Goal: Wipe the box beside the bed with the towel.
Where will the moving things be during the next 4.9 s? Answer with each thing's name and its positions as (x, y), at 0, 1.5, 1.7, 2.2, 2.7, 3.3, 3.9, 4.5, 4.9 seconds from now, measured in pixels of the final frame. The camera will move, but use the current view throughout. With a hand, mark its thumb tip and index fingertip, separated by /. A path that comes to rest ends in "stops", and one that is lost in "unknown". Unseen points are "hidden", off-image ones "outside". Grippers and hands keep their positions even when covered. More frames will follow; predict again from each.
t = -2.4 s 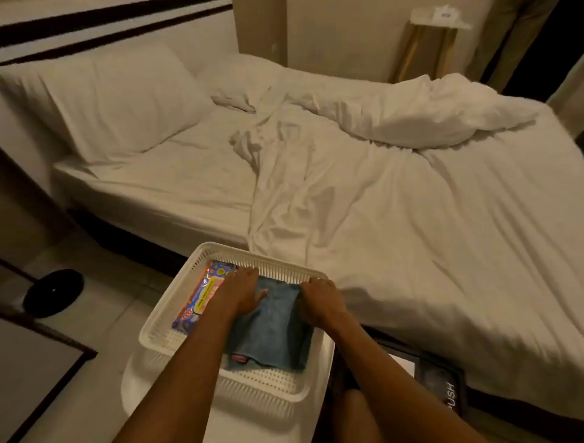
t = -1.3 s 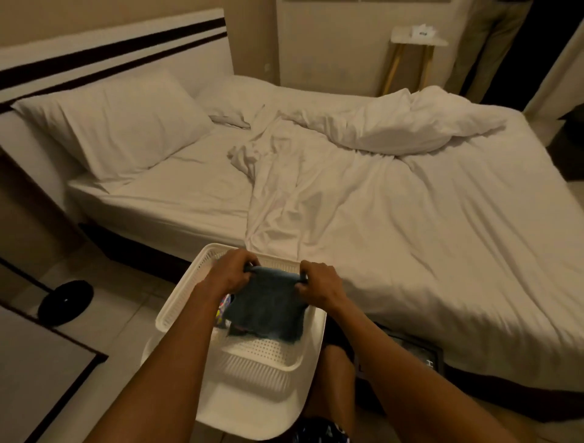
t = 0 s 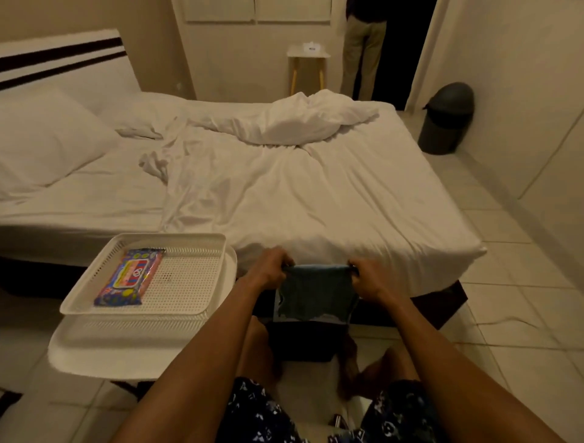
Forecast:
blue towel: (315, 292) (328, 308) (328, 310) (327, 306) (328, 305) (330, 307) (332, 311) stops
left hand: (283, 275)/(291, 267) (309, 282)/(305, 281) (306, 282)/(304, 282) (297, 295)/(294, 278) (299, 296)/(295, 278) (301, 293)/(297, 277) (301, 294)/(297, 278) (302, 293)/(298, 277) (302, 299)/(298, 282)
right hand: (352, 277)/(348, 278) (352, 291)/(351, 285) (349, 291)/(349, 284) (312, 306)/(316, 286) (309, 304)/(318, 282) (312, 304)/(324, 285) (316, 308)/(329, 290) stops

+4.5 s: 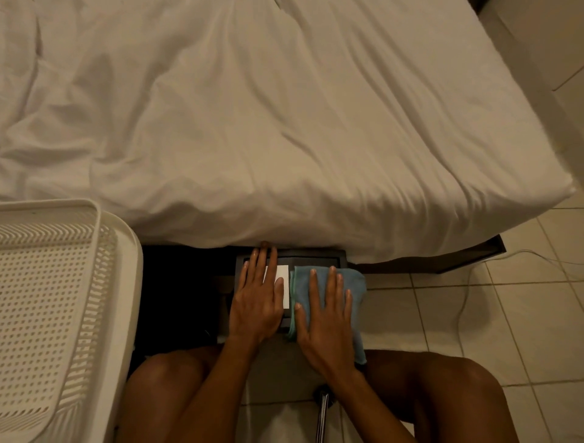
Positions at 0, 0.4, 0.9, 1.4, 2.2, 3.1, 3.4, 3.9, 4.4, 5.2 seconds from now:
left hand: (278, 278)/(269, 248) (279, 288)/(270, 259) stops
right hand: (300, 303)/(319, 271) (301, 302)/(318, 269) (309, 294)/(321, 262) (302, 290)/(314, 260) (299, 305)/(306, 273) (303, 302)/(310, 271) (299, 290)/(307, 258) (299, 292)/(305, 260) (299, 302)/(303, 271) (302, 316)/(311, 283)

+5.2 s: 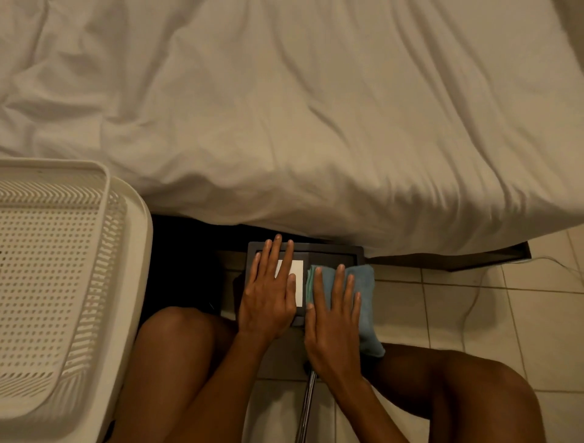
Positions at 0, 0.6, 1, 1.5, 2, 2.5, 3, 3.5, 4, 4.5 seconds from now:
blue towel: (342, 309) (339, 290) (345, 300) (347, 306) (343, 281) (345, 305) (337, 286) (340, 298) (340, 311) (348, 305)
right hand: (311, 303)/(324, 270) (313, 286)/(320, 252) (318, 301)/(328, 268) (322, 309)/(338, 277) (320, 268)/(326, 238) (313, 308)/(322, 278) (311, 277)/(312, 244) (313, 291)/(320, 259) (313, 308)/(322, 276) (329, 299)/(343, 268)

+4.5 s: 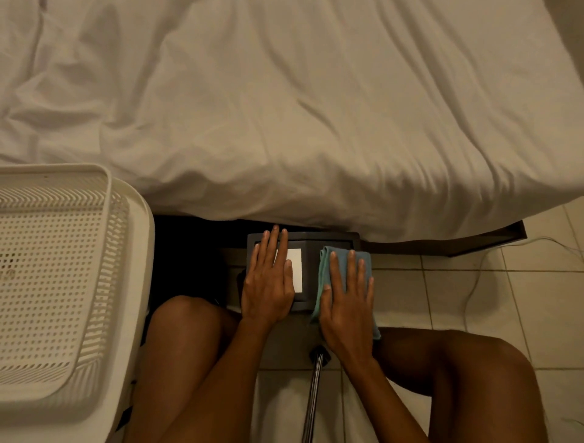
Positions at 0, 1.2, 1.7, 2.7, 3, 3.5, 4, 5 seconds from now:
blue towel: (346, 291) (344, 283) (345, 279) (346, 289) (342, 283) (340, 276) (334, 263) (336, 269)
right hand: (328, 287)/(339, 256) (328, 272)/(339, 242) (331, 269)/(343, 239) (324, 285)/(336, 255) (317, 279)/(329, 249) (320, 276)/(323, 243) (312, 252)/(318, 221) (313, 262)/(320, 229)

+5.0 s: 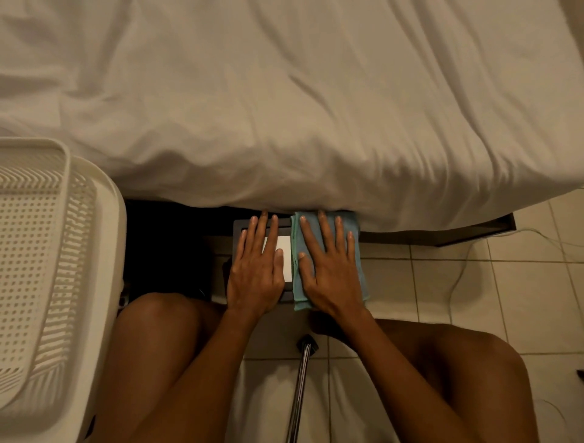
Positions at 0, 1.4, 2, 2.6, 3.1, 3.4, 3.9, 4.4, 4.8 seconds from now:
blue towel: (328, 260) (326, 258) (326, 261) (324, 263) (324, 266) (325, 261) (327, 267) (332, 273) (332, 269)
right hand: (303, 253)/(311, 218) (320, 236)/(331, 209) (307, 244)/(321, 212) (300, 253)/(308, 220) (298, 257)/(306, 224) (298, 248)/(304, 216) (304, 258)/(313, 227) (314, 265)/(327, 234) (318, 261)/(333, 230)

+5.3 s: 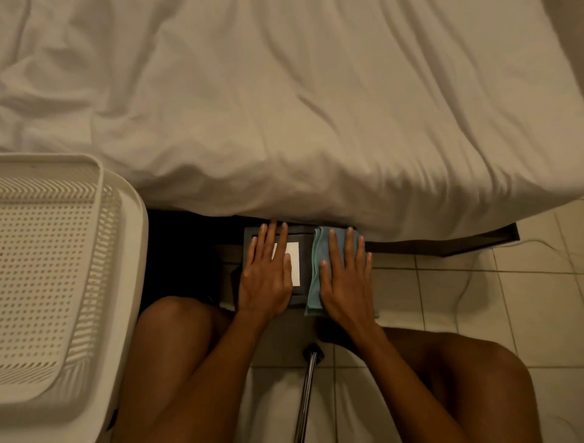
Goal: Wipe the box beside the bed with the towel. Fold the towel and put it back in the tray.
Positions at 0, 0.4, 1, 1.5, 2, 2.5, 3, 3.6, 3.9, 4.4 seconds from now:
blue towel: (338, 272) (342, 269) (342, 279) (339, 271) (333, 276) (335, 280) (358, 280) (420, 237) (502, 301) hidden
left hand: (284, 255)/(278, 225) (285, 255)/(279, 224) (286, 255)/(280, 225) (285, 255)/(280, 225) (285, 252)/(280, 225) (327, 256)/(313, 240) (319, 248)/(315, 248) (296, 107)/(288, 93) unknown
right hand: (323, 262)/(337, 232) (329, 255)/(344, 227) (328, 270)/(344, 242) (321, 260)/(333, 231) (359, 255)/(363, 236) (360, 258)/(356, 244) (396, 254)/(400, 250) outside/(555, 188) unknown

